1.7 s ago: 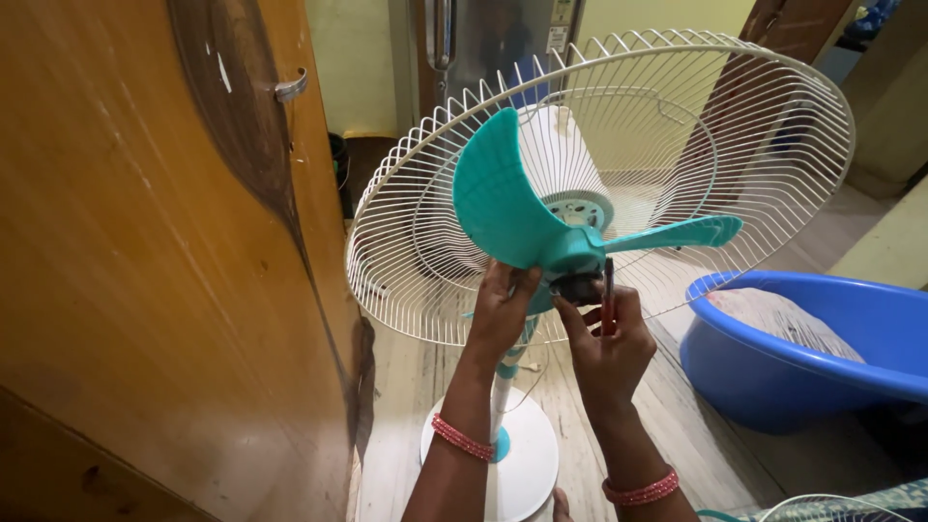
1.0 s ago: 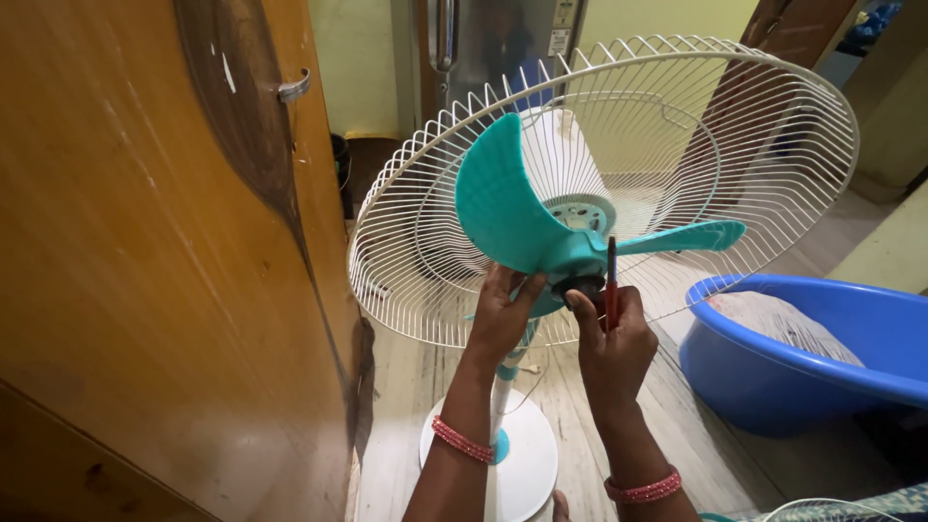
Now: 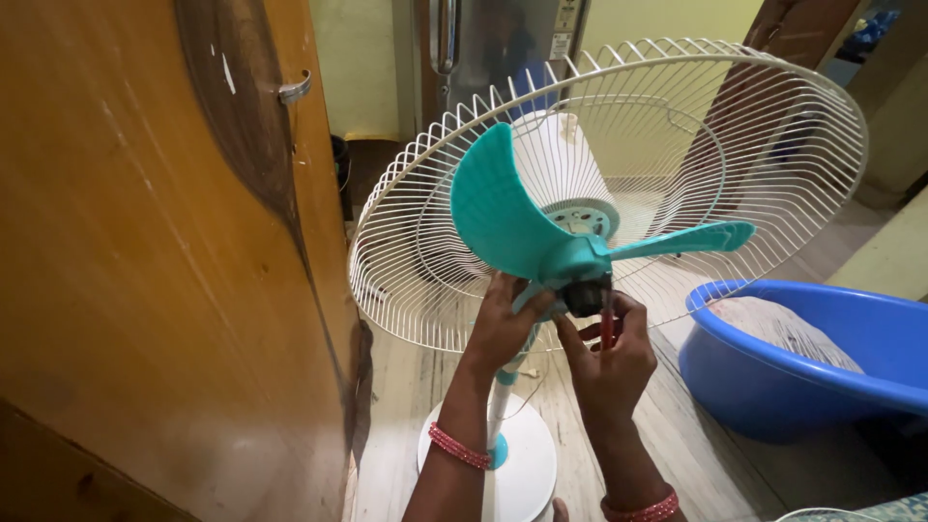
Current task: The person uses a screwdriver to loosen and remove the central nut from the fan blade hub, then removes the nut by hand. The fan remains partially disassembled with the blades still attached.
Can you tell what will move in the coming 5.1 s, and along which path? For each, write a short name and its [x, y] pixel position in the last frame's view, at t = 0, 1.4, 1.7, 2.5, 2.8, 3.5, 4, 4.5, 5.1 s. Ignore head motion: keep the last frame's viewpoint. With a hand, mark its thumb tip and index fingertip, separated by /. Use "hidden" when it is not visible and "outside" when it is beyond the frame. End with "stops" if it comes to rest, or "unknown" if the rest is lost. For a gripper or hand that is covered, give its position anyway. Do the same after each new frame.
black plastic fan nut: [583, 299] [584, 298] [582, 301] [584, 297] [582, 302] [601, 328] [587, 299] [586, 296] [588, 292]
red-handled screwdriver: [608, 319] [625, 321] [614, 324] [610, 311] [610, 318] [645, 367] [631, 333] [626, 331] [631, 316]
right hand: [557, 313]/[603, 298] [564, 311]/[595, 298] [563, 313]/[596, 306] [558, 306]/[601, 305] [557, 310]/[602, 300] [582, 340]/[621, 325] [567, 315]/[609, 298] [567, 311]/[601, 296] [567, 302]/[607, 295]

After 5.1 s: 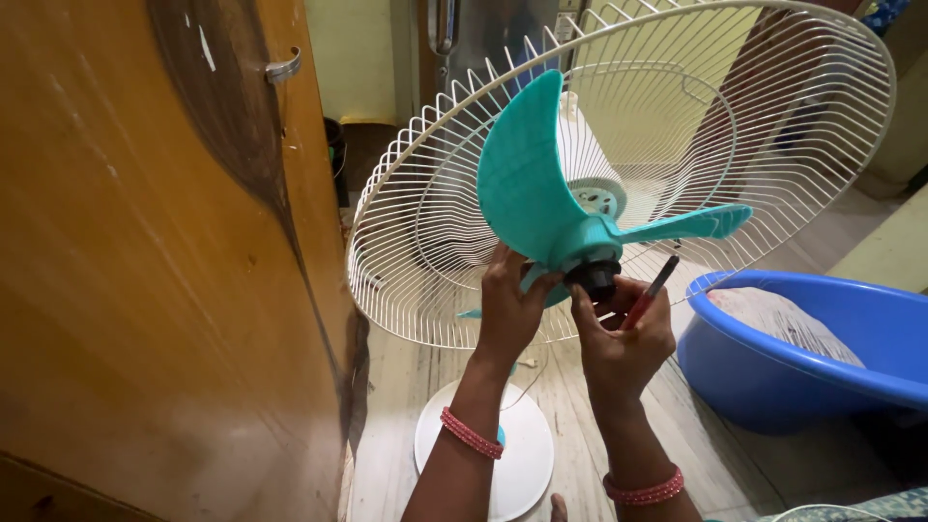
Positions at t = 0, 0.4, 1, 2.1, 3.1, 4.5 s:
black plastic fan nut: [594, 278] [591, 274] [592, 278] [592, 276] [580, 280] [616, 292]
red-handled screwdriver: [641, 304] [636, 306] [641, 309] [644, 311] outside hidden
left hand: [558, 270]/[548, 238] [558, 269]/[548, 238] [558, 269]/[548, 238] [570, 285]/[550, 241] [557, 290]/[538, 245] [564, 269]/[554, 244]
right hand: [573, 289]/[616, 283] [588, 276]/[608, 287] [573, 291]/[612, 275] [579, 296]/[619, 283] outside [595, 309]/[642, 274]

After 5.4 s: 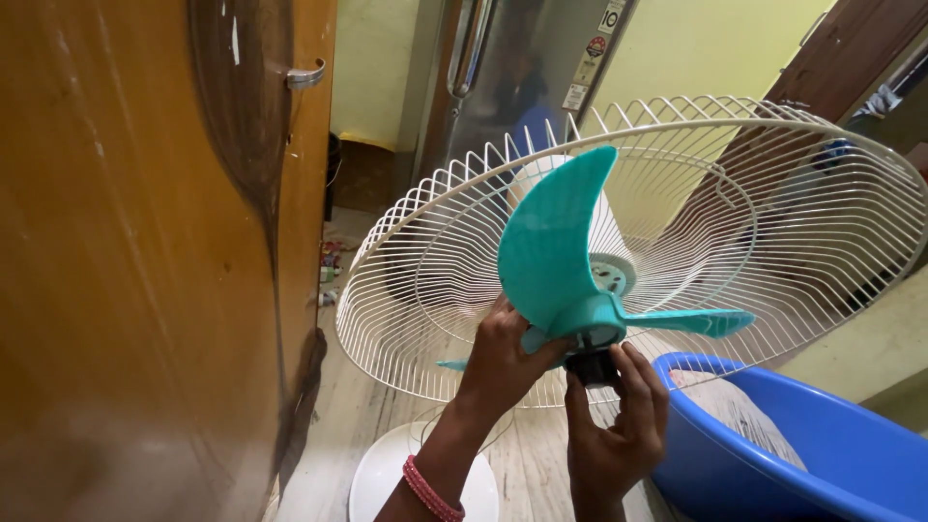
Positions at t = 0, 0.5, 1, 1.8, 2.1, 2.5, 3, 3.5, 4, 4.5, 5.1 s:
right hand: [570, 377]/[618, 348] [569, 372]/[610, 345] [571, 373]/[597, 349] [569, 375]/[601, 353] [568, 381]/[576, 363] [580, 379]/[599, 352] [582, 387]/[612, 355] [588, 372]/[614, 353] [590, 368]/[618, 359] [572, 379]/[618, 362] [576, 360]/[604, 393]

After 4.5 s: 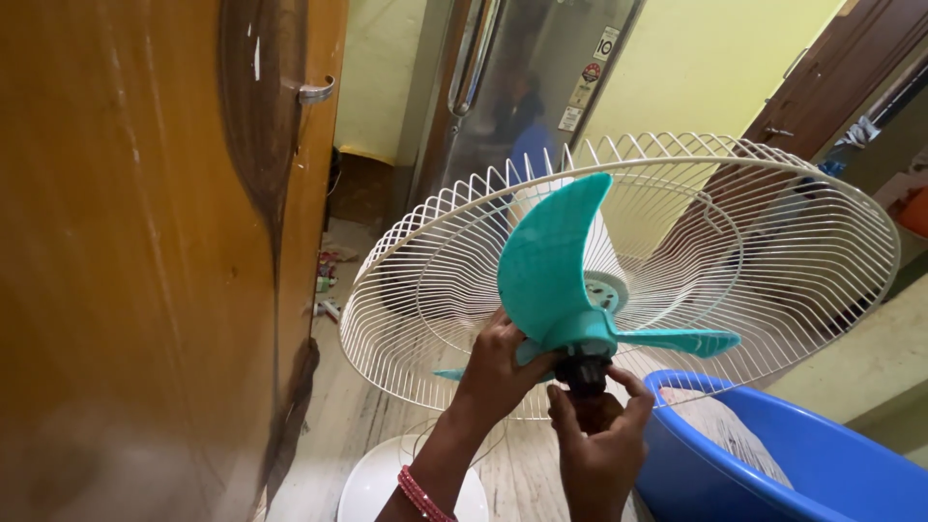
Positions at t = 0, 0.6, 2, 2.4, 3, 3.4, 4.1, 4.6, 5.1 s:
right hand: [563, 385]/[607, 370] [567, 368]/[594, 400] [558, 389]/[601, 367] [578, 377]/[600, 378] [556, 392]/[592, 363] [571, 367]/[600, 376] [563, 381]/[586, 368] [559, 379]/[593, 363] [556, 372]/[597, 361]

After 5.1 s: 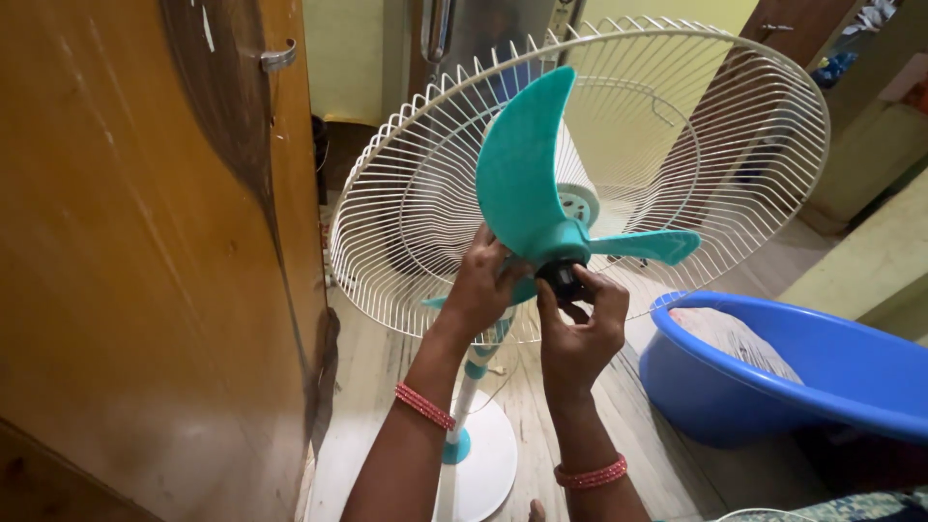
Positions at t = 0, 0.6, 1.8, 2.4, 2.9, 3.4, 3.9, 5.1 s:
right hand: [536, 284]/[574, 268] [541, 286]/[577, 282] [535, 295]/[566, 276] [566, 271]/[576, 288] [536, 291]/[565, 277] [555, 277]/[572, 291] [531, 297]/[572, 278] [564, 276]/[558, 301]

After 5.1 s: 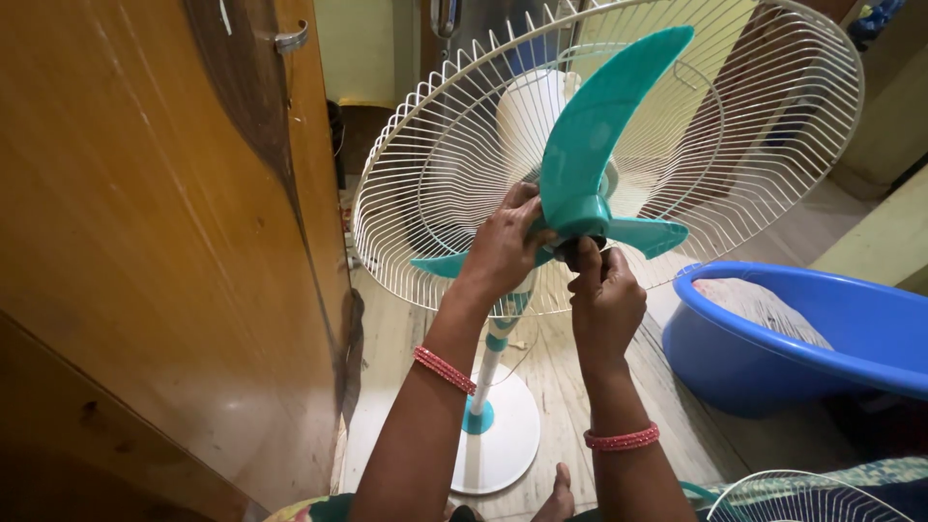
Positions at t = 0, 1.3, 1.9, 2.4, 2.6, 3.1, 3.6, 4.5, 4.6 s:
black plastic fan nut: [577, 251] [582, 260] [610, 299] [613, 315] [614, 307] [607, 290] [592, 264] [579, 253] [579, 252]
right hand: [586, 240]/[580, 267] [563, 270]/[601, 260] [602, 318]/[623, 286] [599, 329]/[633, 298] [603, 327]/[633, 293] [602, 309]/[632, 285] [576, 283]/[615, 263] [565, 268]/[597, 255] [565, 269]/[597, 256]

